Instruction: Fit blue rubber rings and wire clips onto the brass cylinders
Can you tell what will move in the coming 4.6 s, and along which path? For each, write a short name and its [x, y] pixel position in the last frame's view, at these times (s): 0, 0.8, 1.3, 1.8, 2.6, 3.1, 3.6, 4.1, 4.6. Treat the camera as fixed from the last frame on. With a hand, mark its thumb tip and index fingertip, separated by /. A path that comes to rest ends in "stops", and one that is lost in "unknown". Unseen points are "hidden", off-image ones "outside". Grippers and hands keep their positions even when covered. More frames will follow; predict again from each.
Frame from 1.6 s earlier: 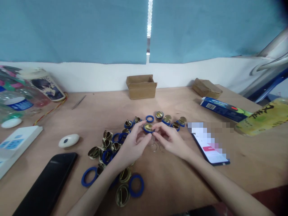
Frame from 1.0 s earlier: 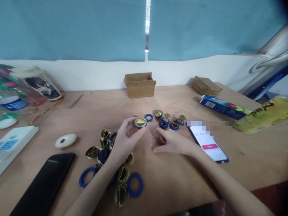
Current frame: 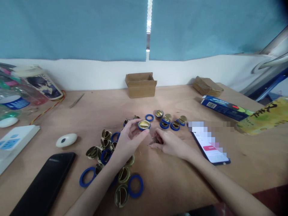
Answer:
thin wire clip: hidden hidden hidden [153, 143] [154, 133] [153, 134] [151, 134] [151, 135] [161, 122]
left hand: [149, 130]/[143, 121] [149, 130]/[144, 121] [149, 130]/[144, 122] [149, 130]/[144, 122] [148, 128]/[146, 120] [145, 127]/[146, 119] [142, 124]/[143, 118] [143, 125]/[144, 119] [153, 137]/[149, 122]
right hand: [151, 146]/[155, 140] [153, 145]/[157, 139] [155, 144]/[157, 141] [156, 142]/[157, 140] [155, 130]/[159, 133] [155, 131]/[159, 134] [154, 134]/[157, 137] [152, 137]/[153, 139] [164, 123]/[164, 130]

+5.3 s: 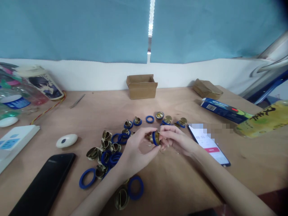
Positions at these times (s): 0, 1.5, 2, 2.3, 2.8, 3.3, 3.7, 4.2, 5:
brass cylinder with blue ring: [155, 138] [155, 139] [155, 139] [157, 140] [158, 140] [156, 135] [156, 137] [150, 140] [175, 116]
left hand: [160, 147]/[158, 132] [155, 145]/[159, 133] [157, 146]/[159, 134] [159, 148]/[161, 134] [158, 143]/[162, 135] [159, 144]/[160, 129] [160, 145]/[161, 131] [150, 144]/[154, 138] [156, 147]/[160, 138]
right hand: [160, 133]/[162, 139] [159, 137]/[163, 140] [158, 138]/[165, 142] [158, 135]/[165, 140] [157, 134]/[164, 140] [159, 132]/[162, 129] [157, 135]/[159, 131] [154, 144]/[154, 138] [179, 111]/[178, 116]

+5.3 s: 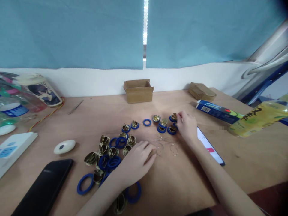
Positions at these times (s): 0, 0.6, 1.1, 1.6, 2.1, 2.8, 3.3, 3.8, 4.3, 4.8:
blue rubber ring: [147, 122] [147, 122] [148, 123] [156, 122] [151, 128] [146, 136] [141, 139] [141, 139] [140, 136] [143, 140]
brass cylinder: [131, 140] [131, 140] [131, 141] [131, 141] [135, 137] [139, 145] [142, 140] [141, 139] [140, 137] [143, 141]
left hand: [154, 153]/[156, 154] [155, 154]/[156, 155] [146, 150]/[148, 150] [134, 144]/[137, 133] [133, 139]/[137, 131] [145, 149]/[144, 139] [139, 145]/[139, 132] [138, 141]/[138, 131] [139, 141]/[138, 131] [144, 145]/[141, 135]
right hand: [179, 114]/[177, 118] [155, 125]/[153, 122] [150, 123]/[147, 124] [156, 127]/[154, 123] [149, 132]/[155, 130] [147, 144]/[146, 129] [144, 147]/[139, 131] [143, 147]/[142, 129] [145, 142]/[144, 132] [148, 142]/[147, 132]

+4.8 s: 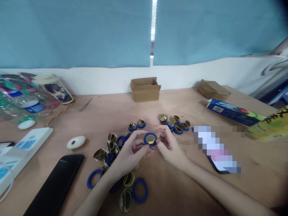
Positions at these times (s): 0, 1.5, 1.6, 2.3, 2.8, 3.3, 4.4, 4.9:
blue rubber ring: [150, 140] [151, 143] [151, 143] [145, 139] [143, 138] [145, 140] stops
brass cylinder: [150, 140] [151, 144] [151, 144] [145, 138] [143, 136] [145, 138] [147, 140] [147, 140]
left hand: [151, 144]/[149, 134] [148, 141]/[154, 138] [147, 142]/[153, 138] [149, 143]/[146, 133] [148, 143]/[145, 131] [150, 145]/[147, 132] [151, 148]/[149, 134] [151, 148]/[149, 134]
right hand: [156, 142]/[154, 132] [155, 141]/[153, 139] [155, 142]/[154, 141] [154, 142]/[152, 141] [156, 149]/[160, 144] [156, 147]/[158, 143] [156, 145]/[159, 141] [155, 145]/[159, 139]

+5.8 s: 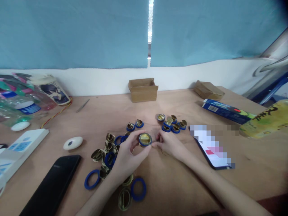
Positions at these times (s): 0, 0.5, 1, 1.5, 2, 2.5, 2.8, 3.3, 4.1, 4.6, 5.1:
thin wire clip: hidden hidden hidden hidden hidden hidden [153, 148] [152, 139] [151, 138] [149, 141] [147, 141]
right hand: [153, 145]/[157, 141] [154, 144]/[157, 143] [153, 147]/[156, 141] [153, 146]/[155, 144] [153, 146]/[155, 144] [154, 147]/[156, 146] [156, 148]/[157, 149] [153, 141]/[159, 144] [150, 134]/[153, 143] [148, 141]/[152, 145] [146, 142]/[153, 146]

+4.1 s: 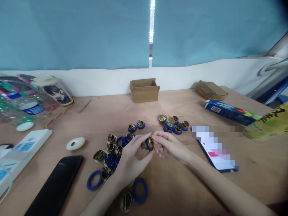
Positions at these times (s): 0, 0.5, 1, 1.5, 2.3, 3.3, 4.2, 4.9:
blue rubber ring: [149, 144] [147, 144] [146, 144] [146, 144] [149, 146] [150, 147] [147, 141] [144, 140]
brass cylinder: [149, 143] [148, 144] [147, 144] [147, 144] [150, 144] [150, 145] [147, 140] [141, 141]
thin wire clip: [153, 139] [150, 142] [149, 142] [149, 141] [151, 140] [152, 141] [154, 128] [154, 130]
left hand: [149, 150]/[152, 135] [148, 150]/[152, 137] [148, 149]/[149, 138] [149, 149]/[149, 138] [152, 146]/[153, 139] [148, 145]/[152, 138] [144, 140]/[148, 134] [147, 146]/[144, 131]
right hand: [151, 136]/[155, 144] [150, 143]/[154, 147] [148, 144]/[155, 147] [148, 142]/[155, 147] [150, 139]/[154, 145] [153, 142]/[154, 149] [157, 132]/[157, 134] [156, 134]/[158, 137]

